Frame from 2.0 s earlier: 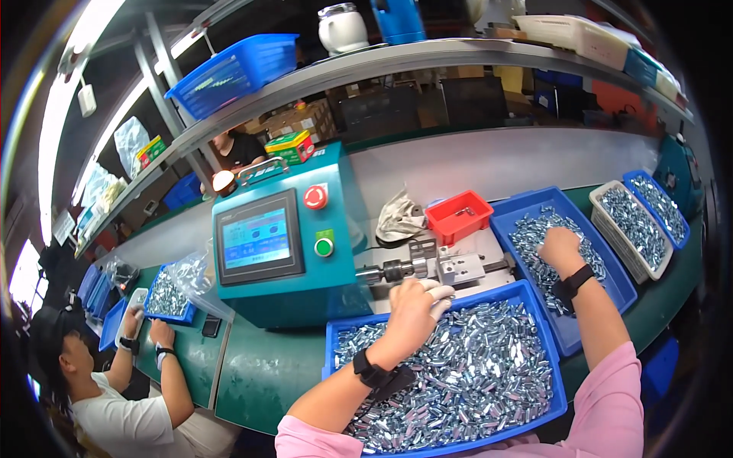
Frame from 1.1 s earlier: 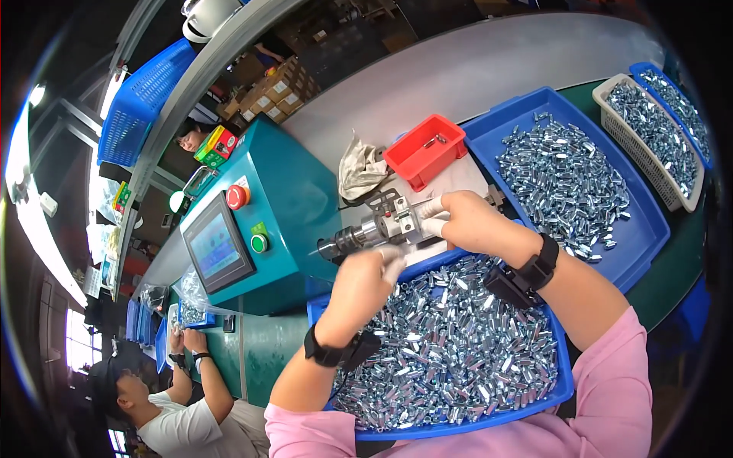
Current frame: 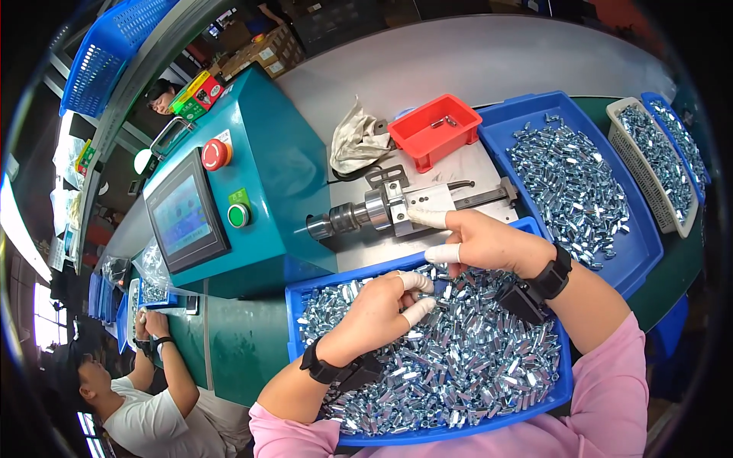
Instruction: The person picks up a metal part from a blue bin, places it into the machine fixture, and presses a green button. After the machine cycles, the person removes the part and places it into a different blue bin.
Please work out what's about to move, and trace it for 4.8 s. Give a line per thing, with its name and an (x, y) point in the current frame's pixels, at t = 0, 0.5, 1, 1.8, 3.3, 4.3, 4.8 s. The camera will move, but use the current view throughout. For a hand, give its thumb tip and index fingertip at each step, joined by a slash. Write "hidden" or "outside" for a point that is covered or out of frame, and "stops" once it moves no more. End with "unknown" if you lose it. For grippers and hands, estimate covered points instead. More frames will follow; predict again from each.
sliding metal fixture block: (421, 206) (439, 205) (439, 205) (448, 203) (424, 209) (441, 208) (441, 203)
small silver metal part: (419, 295) (423, 285) (406, 255) (409, 196) (392, 206) hidden hidden
small silver metal part: hidden hidden hidden hidden (412, 281) (409, 220) (406, 189)
left hand: (429, 305)/(428, 292) (417, 294)/(416, 282) (402, 262)/(400, 250) (405, 217)/(400, 211) (406, 286)/(411, 274) (404, 222)/(406, 208) (400, 202)/(399, 189)
right hand: (430, 255)/(412, 218) (414, 205)/(436, 197) (538, 164)/(546, 162) (439, 192)/(438, 179) (423, 226)/(415, 210) (505, 160)/(520, 153) (443, 186)/(440, 180)

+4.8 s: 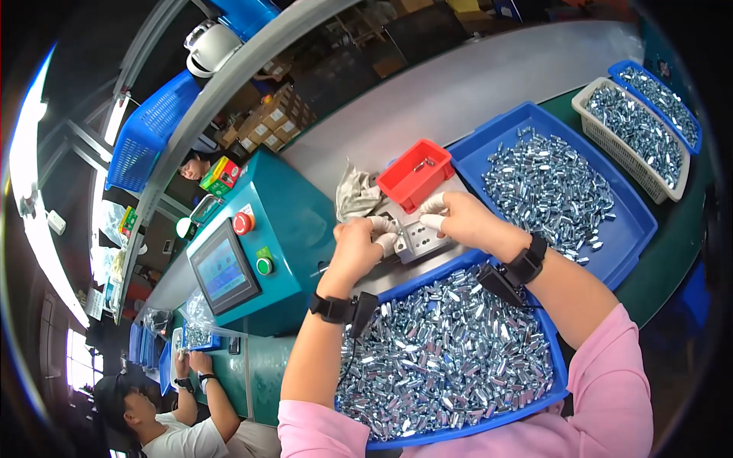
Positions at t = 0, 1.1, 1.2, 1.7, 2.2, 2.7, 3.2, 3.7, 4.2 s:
sliding metal fixture block: (420, 238) (407, 244) (404, 245) (407, 248) (422, 241) (422, 241) (422, 241) (418, 240) (411, 244)
small silver metal part: (395, 231) (385, 244) (384, 244) (390, 242) hidden hidden hidden hidden hidden
small silver metal part: hidden hidden hidden (421, 307) (405, 309) (401, 271) (396, 236) (394, 240) (386, 246)
left hand: (392, 243)/(389, 232) (423, 322)/(421, 311) (424, 324)/(422, 311) (422, 318)/(418, 304) (418, 317)/(415, 302) (394, 271)/(397, 259) (391, 242)/(389, 236) (423, 326)/(419, 318) (427, 329)/(423, 316)
right hand: (422, 224)/(422, 218) (421, 286)/(406, 256) (418, 285)/(404, 254) (420, 246)/(421, 244) (436, 201)/(448, 196) (422, 207)/(431, 204) (420, 215)/(420, 220) (414, 267)/(408, 259) (417, 292)/(405, 258)

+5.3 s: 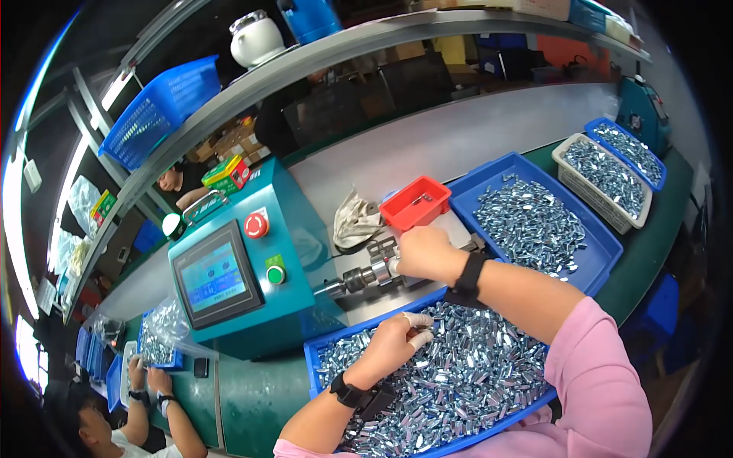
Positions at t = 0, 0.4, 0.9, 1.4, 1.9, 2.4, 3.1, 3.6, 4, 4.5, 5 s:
small silver metal part: (426, 327) (419, 320) (411, 290) (403, 259) (392, 264) (391, 266) (393, 264) hidden hidden hidden hidden
small silver metal part: hidden hidden hidden hidden hidden hidden (431, 322) (425, 314) (413, 287) (398, 255) (403, 258)
left hand: (431, 337)/(429, 324) (427, 328)/(424, 315) (399, 263)/(397, 254) (404, 268)/(399, 260) (420, 337)/(417, 329) (435, 336)/(434, 327) (426, 328)/(430, 318) (422, 321)/(425, 309) (405, 291)/(408, 280) (395, 263)/(394, 256) (416, 327)/(411, 317)
right hand: (400, 261)/(415, 255) (497, 216)/(508, 214) (421, 240)/(419, 249) (423, 252)/(419, 256) (419, 303)/(404, 279) (421, 307)/(404, 278) (422, 269)/(424, 270) (437, 232)/(449, 227) (471, 223)/(485, 211) (429, 245)/(428, 231) (426, 270)/(420, 261)

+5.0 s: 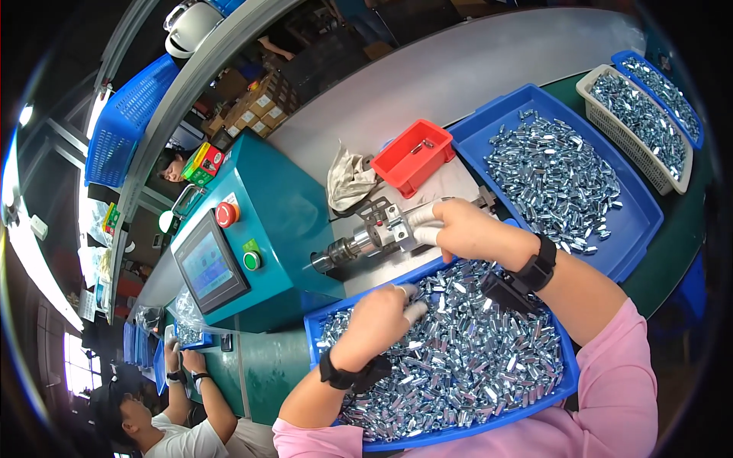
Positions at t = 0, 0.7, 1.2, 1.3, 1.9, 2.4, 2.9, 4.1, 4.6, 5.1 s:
small silver metal part: hidden hidden (421, 304) (417, 300) (420, 296) (407, 257) (392, 218) (381, 231) (382, 229) hidden
left hand: (415, 300)/(411, 287) (431, 321)/(430, 304) (426, 316)/(423, 299) (422, 311)/(418, 294) (419, 307)/(415, 289) (397, 242)/(393, 229) (393, 228)/(388, 220) (434, 328)/(430, 312) (416, 309)/(419, 292) (418, 307)/(421, 290)
right hand: (418, 237)/(415, 225) (414, 282)/(399, 240) (413, 268)/(403, 242) (414, 252)/(414, 239) (437, 186)/(450, 179) (435, 188)/(445, 165) (420, 223)/(421, 204) (407, 287)/(404, 242) (410, 244)/(424, 238) (399, 220)/(420, 207)

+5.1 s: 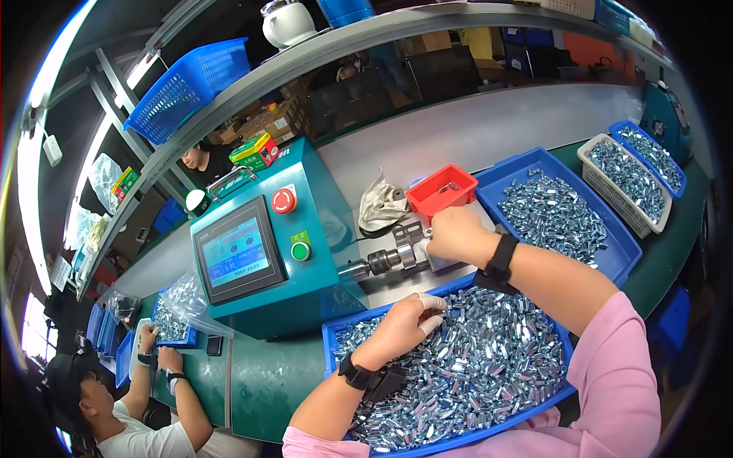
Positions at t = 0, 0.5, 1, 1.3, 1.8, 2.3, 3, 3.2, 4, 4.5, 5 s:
sliding metal fixture block: (444, 254) (444, 254) (440, 251) (446, 248) (438, 252) (441, 249) (443, 255) (443, 255) (455, 245) (453, 242) (439, 249)
small silver metal part: (442, 311) (433, 276) (423, 243) (427, 245) (414, 250) (414, 250) hidden hidden hidden hidden hidden
small silver metal part: hidden hidden hidden hidden hidden hidden (444, 312) (441, 310) (425, 245) (424, 245) (413, 251)
left hand: (439, 322)/(442, 307) (420, 264)/(422, 250) (419, 250)/(419, 242) (424, 297)/(421, 285) (432, 332)/(431, 319) (444, 335)/(444, 324) (441, 319)/(440, 308) (439, 316)/(439, 305) (420, 251)/(420, 242) (442, 327)/(444, 314) (437, 328)/(440, 316)
right hand: (428, 244)/(445, 236) (509, 216)/(524, 208) (447, 243)/(449, 238) (446, 267)/(445, 257) (440, 301)/(427, 266) (439, 307)/(426, 263) (421, 251)/(444, 243) (447, 221)/(464, 214) (449, 236)/(450, 231) (442, 265)/(435, 257) (439, 292)/(424, 263)

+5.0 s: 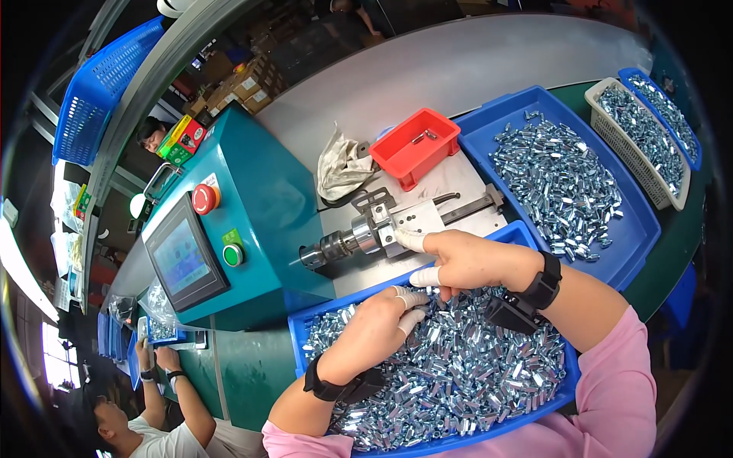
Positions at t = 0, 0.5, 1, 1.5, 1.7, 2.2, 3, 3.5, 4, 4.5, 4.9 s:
small silver metal part: hidden (418, 298) (416, 292) (419, 288) (418, 288) (411, 261) (399, 215) (384, 223) (383, 224) (388, 219) hidden
left hand: (418, 317)/(421, 302) (417, 306)/(418, 292) (414, 298)/(415, 283) (416, 297)/(417, 283) (415, 294)/(415, 280) (397, 235)/(396, 222) (425, 278)/(425, 265) (435, 309)/(433, 297) (436, 317)/(437, 304) (435, 313)/(437, 298) (436, 311)/(437, 298)
right hand: (416, 277)/(399, 237) (415, 262)/(404, 224) (407, 225)/(418, 216) (412, 213)/(424, 200) (404, 212)/(419, 196) (482, 173)/(497, 164) (420, 226)/(418, 217) (419, 266)/(400, 238) (416, 270)/(396, 240) (420, 225)/(435, 228) (403, 224)/(422, 221)

